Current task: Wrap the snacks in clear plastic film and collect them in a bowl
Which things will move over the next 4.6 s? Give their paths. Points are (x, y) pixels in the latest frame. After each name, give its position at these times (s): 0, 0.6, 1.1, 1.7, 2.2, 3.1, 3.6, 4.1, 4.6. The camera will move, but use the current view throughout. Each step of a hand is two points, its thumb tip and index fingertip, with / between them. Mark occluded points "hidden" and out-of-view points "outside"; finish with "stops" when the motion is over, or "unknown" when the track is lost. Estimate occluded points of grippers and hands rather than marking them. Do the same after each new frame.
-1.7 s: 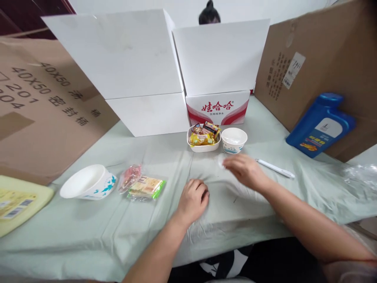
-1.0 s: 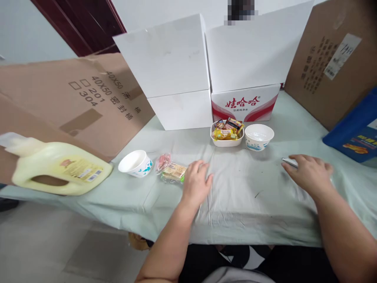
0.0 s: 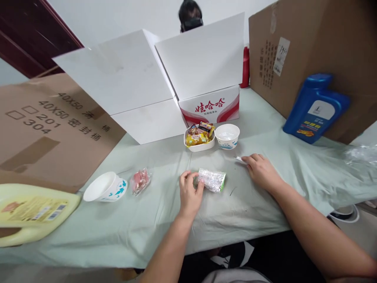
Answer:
green-edged cracker packet: (211, 180) (220, 182) (221, 186) (216, 180) (216, 180) (218, 181) (204, 178) (173, 123) (194, 127)
clear plastic film sheet: (211, 180) (220, 182) (221, 184) (212, 181) (209, 186) (216, 192) (211, 199) (209, 193) (210, 193)
white utility knife: (243, 160) (256, 165) (259, 167) stops
left hand: (202, 179)/(199, 174) (210, 190)/(211, 175) (208, 186)/(211, 181) (184, 181)/(180, 175) (214, 207)/(215, 212) (214, 192)/(216, 179) (199, 183)/(195, 173) (173, 130)/(166, 125) (189, 130)/(188, 128)
right hand: (248, 165)/(241, 160) (243, 172)/(240, 165) (232, 177)/(231, 178) (252, 162)/(245, 161) (234, 199)/(234, 203) (228, 192)/(225, 167) (226, 195)/(228, 170) stops

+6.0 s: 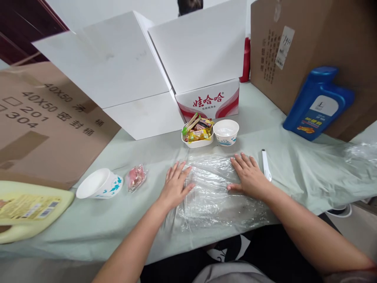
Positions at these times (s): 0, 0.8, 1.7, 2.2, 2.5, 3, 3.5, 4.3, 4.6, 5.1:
clear plastic film sheet: (215, 191) (207, 187) (205, 182) (202, 180) (205, 179) (209, 182) (205, 185) (207, 185) (206, 185) (233, 194)
left hand: (193, 184)/(193, 170) (176, 223)/(183, 220) (172, 179)/(173, 180) (169, 174)/(169, 171) (192, 183)/(198, 177) (207, 193)/(212, 177) (178, 202)/(180, 190) (174, 187)/(175, 185) (170, 181)/(168, 177) (233, 230)/(237, 201)
right hand: (225, 188)/(231, 160) (241, 223)/(221, 197) (234, 165)/(230, 164) (230, 166)/(230, 166) (229, 167)/(230, 167) (217, 187)/(215, 170) (222, 199)/(218, 172) (238, 175)/(236, 175) (236, 176)/(237, 174) (253, 213)/(244, 211)

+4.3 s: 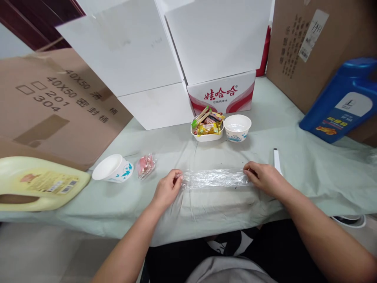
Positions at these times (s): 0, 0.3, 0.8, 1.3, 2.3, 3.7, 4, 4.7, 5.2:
clear plastic film sheet: (214, 178) (212, 179) (241, 190) (238, 186) (227, 173) (228, 179) (228, 179) (229, 177) (239, 124)
left hand: (181, 177)/(182, 176) (177, 172)/(175, 168) (238, 225)/(243, 197) (231, 212)/(225, 175) (221, 184)/(225, 179) (218, 186)/(228, 189) (216, 183)/(225, 187) (222, 183)/(226, 183) (237, 123)/(238, 123)
right hand: (247, 172)/(245, 172) (244, 173)/(245, 171) (262, 211)/(252, 208) (244, 158)/(237, 159) (229, 187)/(222, 170) (233, 191)/(228, 194) (231, 172)/(231, 173) (238, 172)/(237, 172) (236, 174)/(237, 172)

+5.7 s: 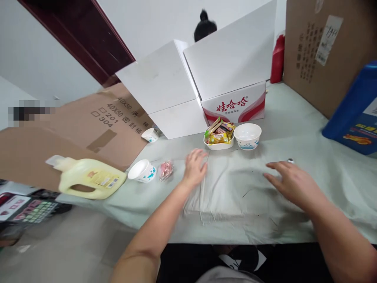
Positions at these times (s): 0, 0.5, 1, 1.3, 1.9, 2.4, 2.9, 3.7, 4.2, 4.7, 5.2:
pink snack packet: (166, 169) (203, 166) (235, 177) (240, 178) (239, 174) (238, 174) (235, 176) (235, 176) (234, 181) (226, 179) (216, 115)
clear plastic film sheet: (166, 170) (203, 166) (236, 177) (242, 176) (230, 173) (232, 173) (232, 172) (232, 183) (229, 184) (224, 190) (222, 184)
white utility knife: (291, 161) (276, 166) (274, 169) (272, 171) (291, 179) stops
left hand: (205, 162)/(206, 154) (201, 164)/(199, 163) (223, 175)/(225, 172) (236, 187)/(233, 171) (208, 167)/(206, 167) (223, 180)/(227, 175) (218, 176)/(221, 176) (216, 194)/(213, 200) (232, 192)/(234, 174) (220, 180)/(223, 170) (211, 122)/(213, 114)
right hand: (264, 173)/(266, 166) (280, 172)/(276, 164) (249, 187)/(239, 185) (279, 174)/(272, 170) (261, 169)/(257, 166) (254, 176)/(251, 170) (258, 172)/(254, 165) (265, 189)/(272, 186) (237, 190)/(233, 168) (238, 191)/(237, 172) (237, 191)/(236, 175)

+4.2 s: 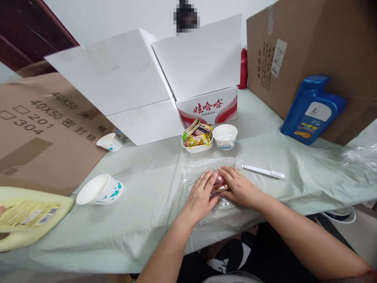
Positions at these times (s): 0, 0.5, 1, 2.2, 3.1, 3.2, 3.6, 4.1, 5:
pink snack packet: (219, 182) (210, 182) (194, 117) (199, 130) stops
clear plastic film sheet: (215, 187) (210, 194) (206, 189) (218, 201) (213, 186) (213, 187) (212, 185) (212, 181) (207, 179)
left hand: (216, 194)/(218, 175) (204, 184)/(206, 173) (190, 124)/(191, 116) (210, 196)/(211, 178) (186, 197)/(189, 190) (186, 204)/(188, 192) (182, 208)/(182, 211) (182, 203)/(182, 205) (179, 179)/(177, 178)
right hand: (222, 191)/(216, 170) (222, 192)/(219, 173) (222, 192)/(218, 176) (223, 194)/(223, 168) (230, 183)/(228, 178) (233, 193)/(228, 182) (246, 209)/(239, 208) (242, 191)/(239, 196) (231, 161)/(229, 165)

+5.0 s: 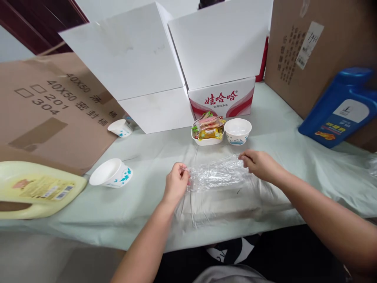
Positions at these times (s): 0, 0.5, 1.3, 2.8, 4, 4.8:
clear plastic film sheet: (217, 174) (216, 176) (216, 174) (213, 175) (215, 193) (206, 182)
left hand: (187, 170)/(186, 170) (186, 176)/(184, 171) (205, 189)/(206, 170) (182, 176)/(182, 175) (236, 219)/(239, 210) (199, 180)/(194, 170)
right hand: (244, 157)/(240, 161) (239, 156)/(241, 156) (226, 186)/(222, 163) (240, 161)/(241, 161) (239, 197)/(232, 197) (226, 196)/(215, 183)

